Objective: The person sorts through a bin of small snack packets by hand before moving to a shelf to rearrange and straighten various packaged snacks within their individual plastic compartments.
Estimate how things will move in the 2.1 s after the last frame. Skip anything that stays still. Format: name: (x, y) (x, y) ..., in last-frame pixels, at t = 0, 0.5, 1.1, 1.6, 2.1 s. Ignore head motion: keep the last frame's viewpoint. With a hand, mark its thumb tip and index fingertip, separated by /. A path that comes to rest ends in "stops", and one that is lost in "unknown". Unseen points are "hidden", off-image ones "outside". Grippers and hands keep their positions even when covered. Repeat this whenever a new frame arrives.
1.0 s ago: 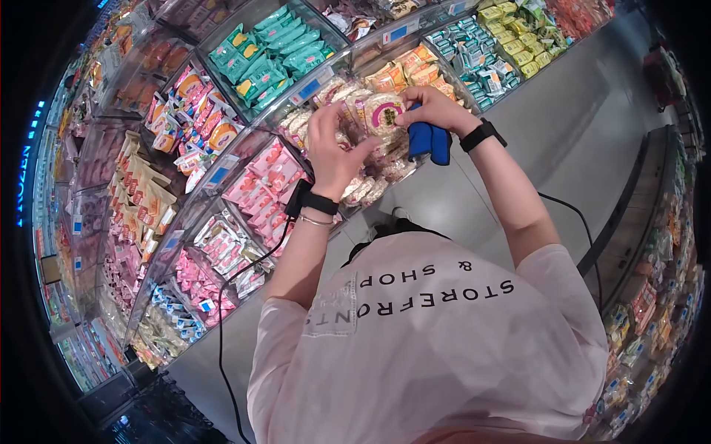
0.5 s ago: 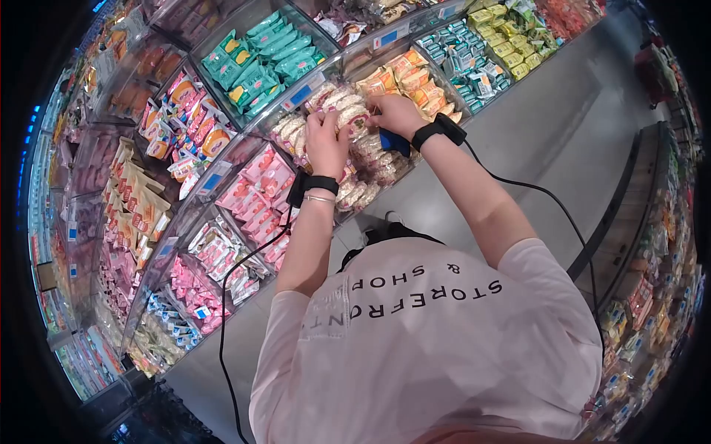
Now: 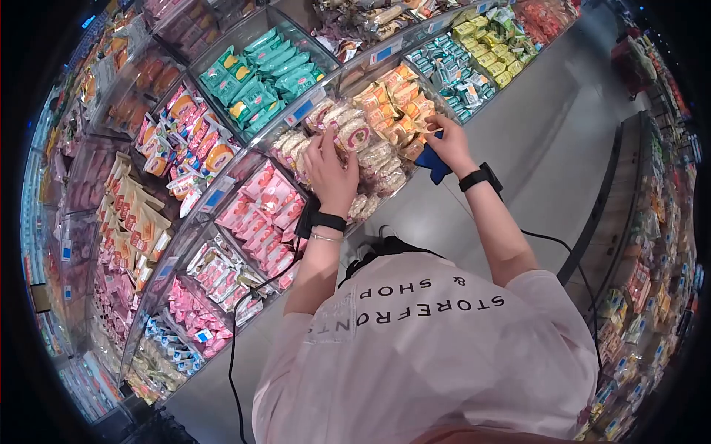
blue cloth: (433, 162) (434, 146) (442, 13) (409, 2) outside
left hand: (352, 153)/(331, 129) (338, 123)/(321, 98) outside (378, 8)/outside (369, 2)/outside
right hand: (426, 135)/(427, 120) (427, 121)/(428, 110) outside outside outside

